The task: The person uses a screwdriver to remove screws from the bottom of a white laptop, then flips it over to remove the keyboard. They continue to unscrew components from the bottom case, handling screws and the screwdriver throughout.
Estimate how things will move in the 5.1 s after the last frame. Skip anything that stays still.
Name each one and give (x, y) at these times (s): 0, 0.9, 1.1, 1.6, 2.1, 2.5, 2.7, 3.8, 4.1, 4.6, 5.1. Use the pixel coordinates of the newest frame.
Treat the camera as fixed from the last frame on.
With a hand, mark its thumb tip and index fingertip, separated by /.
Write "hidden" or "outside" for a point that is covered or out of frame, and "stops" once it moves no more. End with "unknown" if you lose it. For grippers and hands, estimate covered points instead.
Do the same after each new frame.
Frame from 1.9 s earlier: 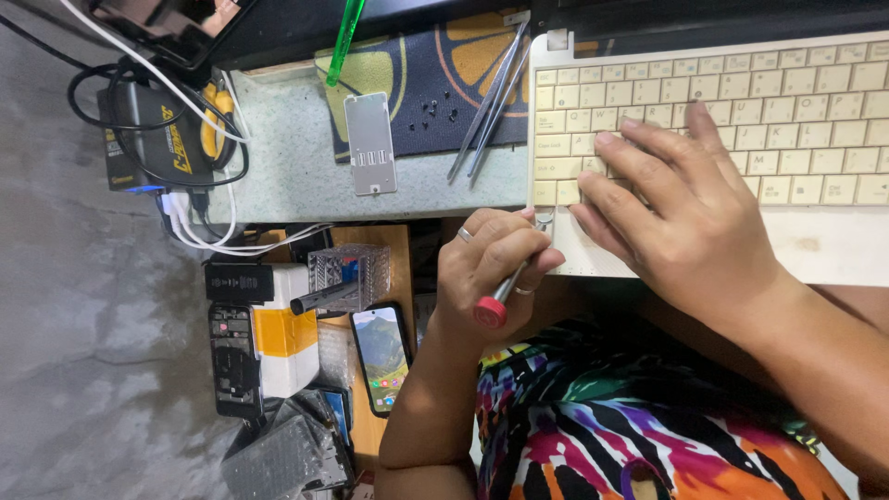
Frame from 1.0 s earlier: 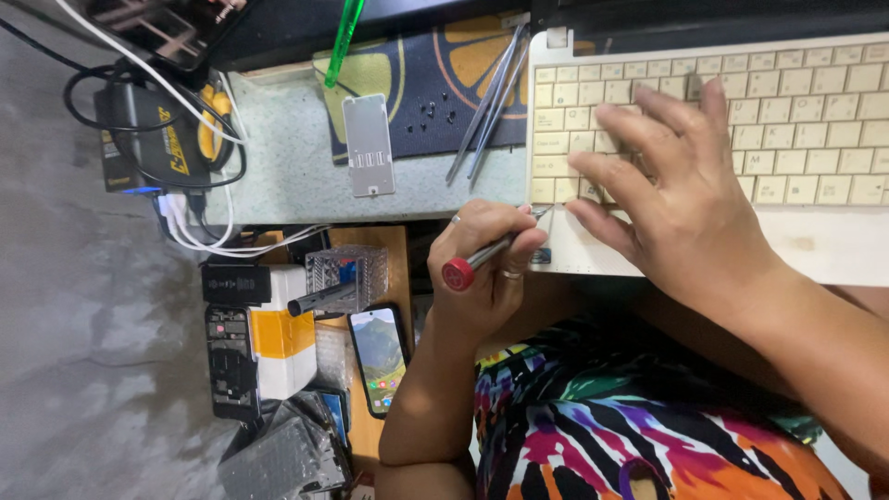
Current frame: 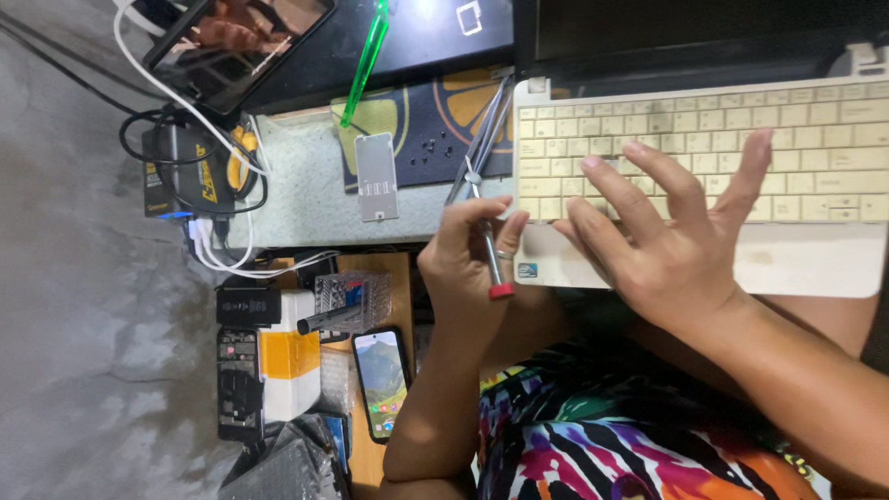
cream laptop keyboard: (702, 156) (722, 164) (711, 176) (706, 194) (717, 155) (720, 167) (716, 164) (706, 160) (712, 158) (696, 150) (704, 144)
red-capped screwdriver: (486, 236) (494, 236) (493, 244) (500, 250) (503, 220) (512, 215) (512, 215) (520, 211) (560, 190) (565, 177) (592, 190)
left hand: (521, 216)/(498, 208) (523, 235)/(493, 219) (525, 241)/(497, 223) (519, 246)/(502, 237) (522, 204)/(504, 198) (535, 206)/(520, 201) (535, 206)/(520, 201) (528, 197)/(521, 190) (585, 182)/(571, 162) (601, 179)/(578, 158) (586, 185)/(601, 174)
right hand: (574, 230)/(592, 217) (872, 232)/outside (867, 224)/outside (863, 214)/(850, 217) outside (888, 193)/outside (881, 197)/outside (633, 214)/(699, 105) (633, 219)/(701, 105) (631, 223)/(685, 113) (698, 198)/(775, 91)

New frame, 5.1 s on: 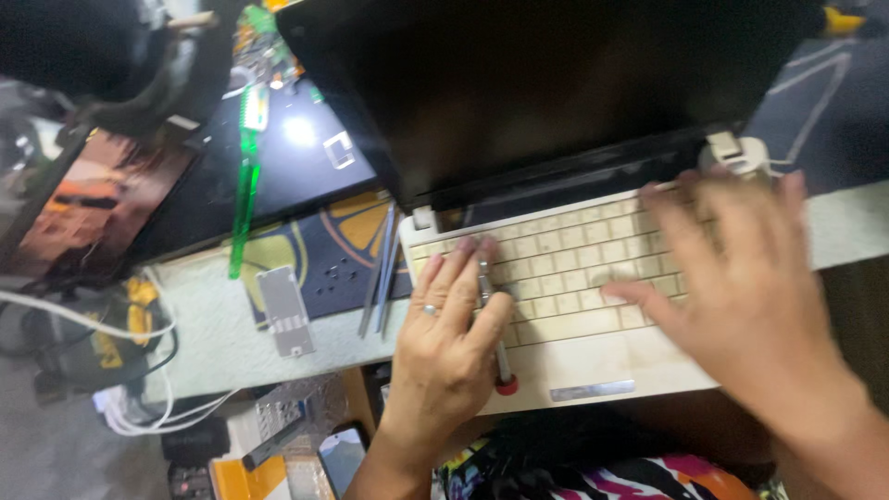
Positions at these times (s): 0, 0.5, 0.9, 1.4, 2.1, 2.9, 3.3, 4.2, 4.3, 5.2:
white laptop: (583, 208) (583, 208) (583, 208) (583, 208) (583, 208) (583, 208) (594, 241) (613, 241) (617, 239) (632, 288)
cream laptop keyboard: (590, 267) (594, 267) (593, 279) (600, 285) (600, 285) (600, 285) (598, 274) (625, 298) (626, 296) (649, 391)
red-capped screwdriver: (493, 317) (492, 312) (501, 328) (506, 368) (502, 376) (461, 350) (406, 373) (426, 471) (435, 482) outside
left hand: (487, 311)/(500, 297) (492, 308)/(504, 292) (493, 314)/(504, 306) (526, 358)/(525, 348) (511, 360)/(523, 351) (473, 345)/(481, 335) (445, 359)/(446, 347) (517, 466)/(473, 452) (500, 451)/(482, 459) (569, 470)/(566, 477)
right hand: (605, 299)/(653, 194) (632, 300)/(669, 202) (610, 325)/(610, 235) (667, 350)/(684, 278) (736, 218)/(739, 207) (664, 362)/(664, 270) (701, 366)/(635, 288) (700, 366)/(665, 250) (702, 368)/(667, 249) (665, 448)/(652, 452)

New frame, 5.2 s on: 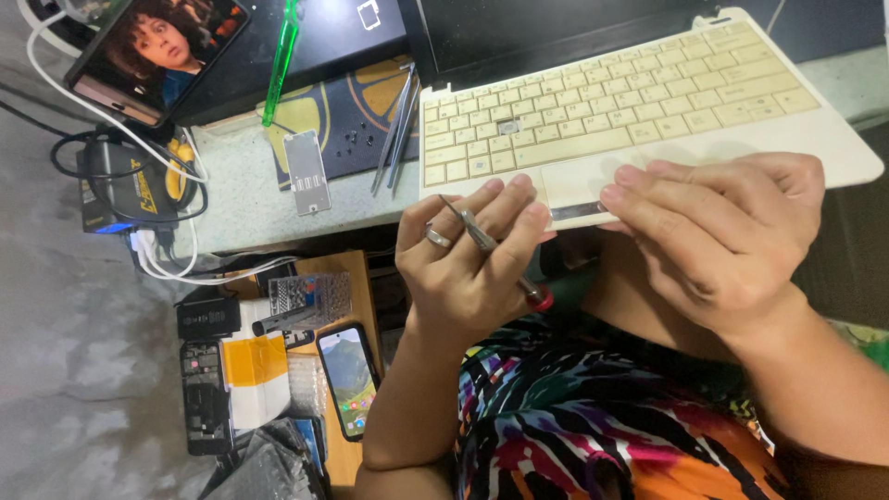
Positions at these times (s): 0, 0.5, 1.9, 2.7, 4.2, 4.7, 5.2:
white laptop: (604, 97) (619, 76) (586, 107) (596, 115) (570, 46) (576, 41) (582, 36)
cream laptop keyboard: (604, 104) (614, 90) (593, 124) (599, 110) (579, 113) (585, 112) (591, 111)
red-capped screwdriver: (493, 251) (546, 241) (420, 293) (428, 270) (430, 278) (383, 185) (498, 164)
left hand: (540, 214)/(536, 206) (603, 208)/(592, 182) (448, 249)/(443, 254) (474, 237)/(465, 229) (490, 273)/(450, 239) (403, 151)/(386, 151) (522, 174)/(508, 145)
right hand: (625, 204)/(610, 187) (621, 215)/(626, 183) (771, 163)/(775, 124) (742, 102)/(711, 101) outside unknown

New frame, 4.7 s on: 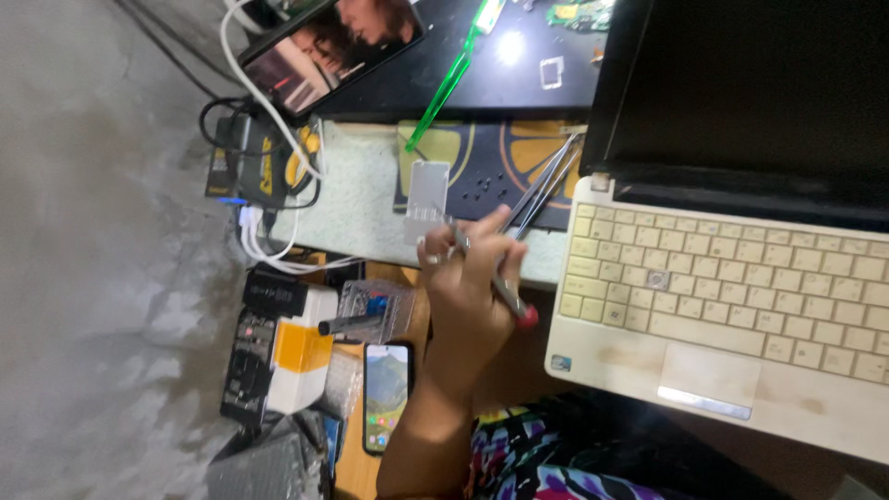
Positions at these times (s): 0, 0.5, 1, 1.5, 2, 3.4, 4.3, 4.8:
white laptop: (741, 220) (750, 232) (750, 233) (735, 226) (721, 232) (807, 219) (832, 121) (800, 120)
cream laptop keyboard: (740, 290) (748, 297) (744, 308) (746, 295) (736, 296) (866, 271) hidden hidden
red-capped screwdriver: (493, 278) (619, 296) (631, 307) (629, 297) (596, 345) (554, 337) (668, 60) (551, 147)
left hand: (524, 249)/(509, 247) (641, 315)/(638, 283) (663, 325)/(653, 281) (685, 326)/(658, 286) (626, 337)/(634, 313) (634, 304)/(578, 301) (705, 24)/(685, 39) (603, 129)/(591, 127)

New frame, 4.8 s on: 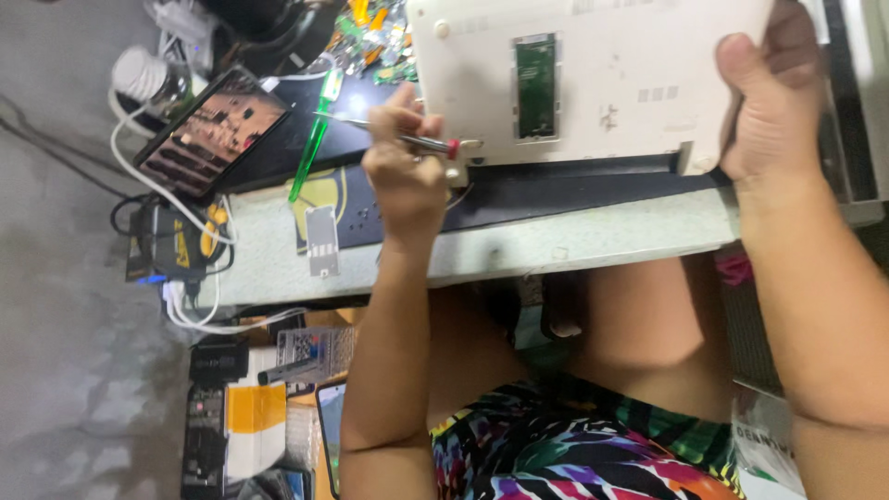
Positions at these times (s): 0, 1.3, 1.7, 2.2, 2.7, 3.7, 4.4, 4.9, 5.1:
white laptop: (583, 83) (583, 210) (564, 225) stops
red-capped screwdriver: (396, 135) (395, 243) (228, 268) (287, 187) (298, 186) (353, 143) (355, 145) (357, 145) (356, 138)
small black screw: hidden hidden hidden hidden (333, 176) (412, 152) (414, 155) (412, 154) (404, 147)
left hand: (430, 114)/(417, 113) (428, 234)/(401, 237) (238, 239)/(267, 223) (317, 185)/(235, 183) (333, 189)/(253, 177) (382, 141)/(308, 119) (381, 143)/(310, 123) (383, 147)/(311, 124) (390, 143)/(317, 112)
right hand: (732, 39)/(744, 13) (529, 220)/(533, 164) (446, 244)/(436, 186) (461, 240)/(454, 186) (460, 246)/(457, 190) (442, 241)/(443, 182) stops

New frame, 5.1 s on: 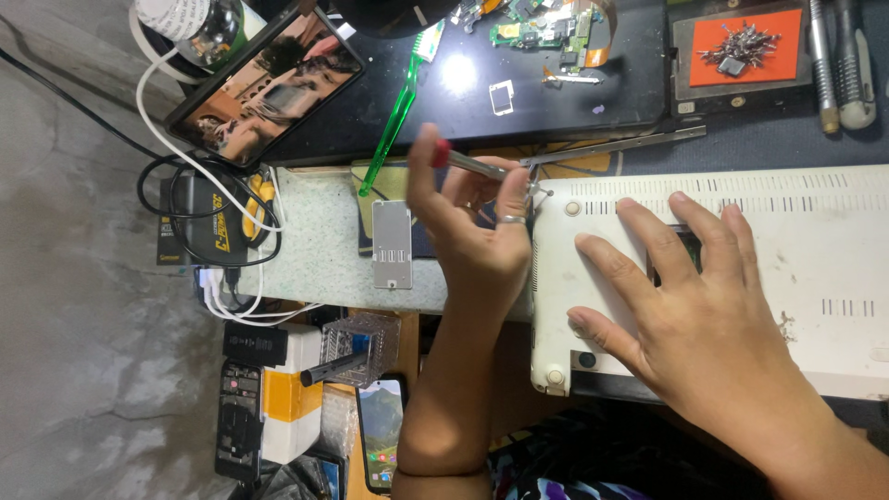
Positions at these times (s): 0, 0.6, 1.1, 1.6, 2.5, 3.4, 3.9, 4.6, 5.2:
white laptop: (715, 285) (732, 275) (745, 281) (753, 281) (745, 293) stops
red-capped screwdriver: (482, 168) (555, 141) (547, 157) (552, 155) (558, 168) (549, 171) (561, 183) (382, 207) (387, 206)
small black screw: (550, 192) (564, 186) (577, 182) hidden hidden hidden hidden hidden hidden
left hand: (522, 173)/(438, 132) (580, 157)/(557, 105) (569, 167)/(543, 122) (573, 163)/(543, 116) (581, 170)/(561, 121) (570, 171)/(562, 126) (576, 179)/(572, 132) (404, 208)/(332, 195) (411, 200)/(340, 182)
right hand: (578, 321)/(590, 241) (540, 339)/(577, 259) (558, 314)/(579, 271) (512, 352)/(573, 277) (517, 347)/(569, 275) (522, 345)/(572, 292) (525, 339)/(575, 297) (560, 318)/(552, 274) (563, 320)/(559, 277)

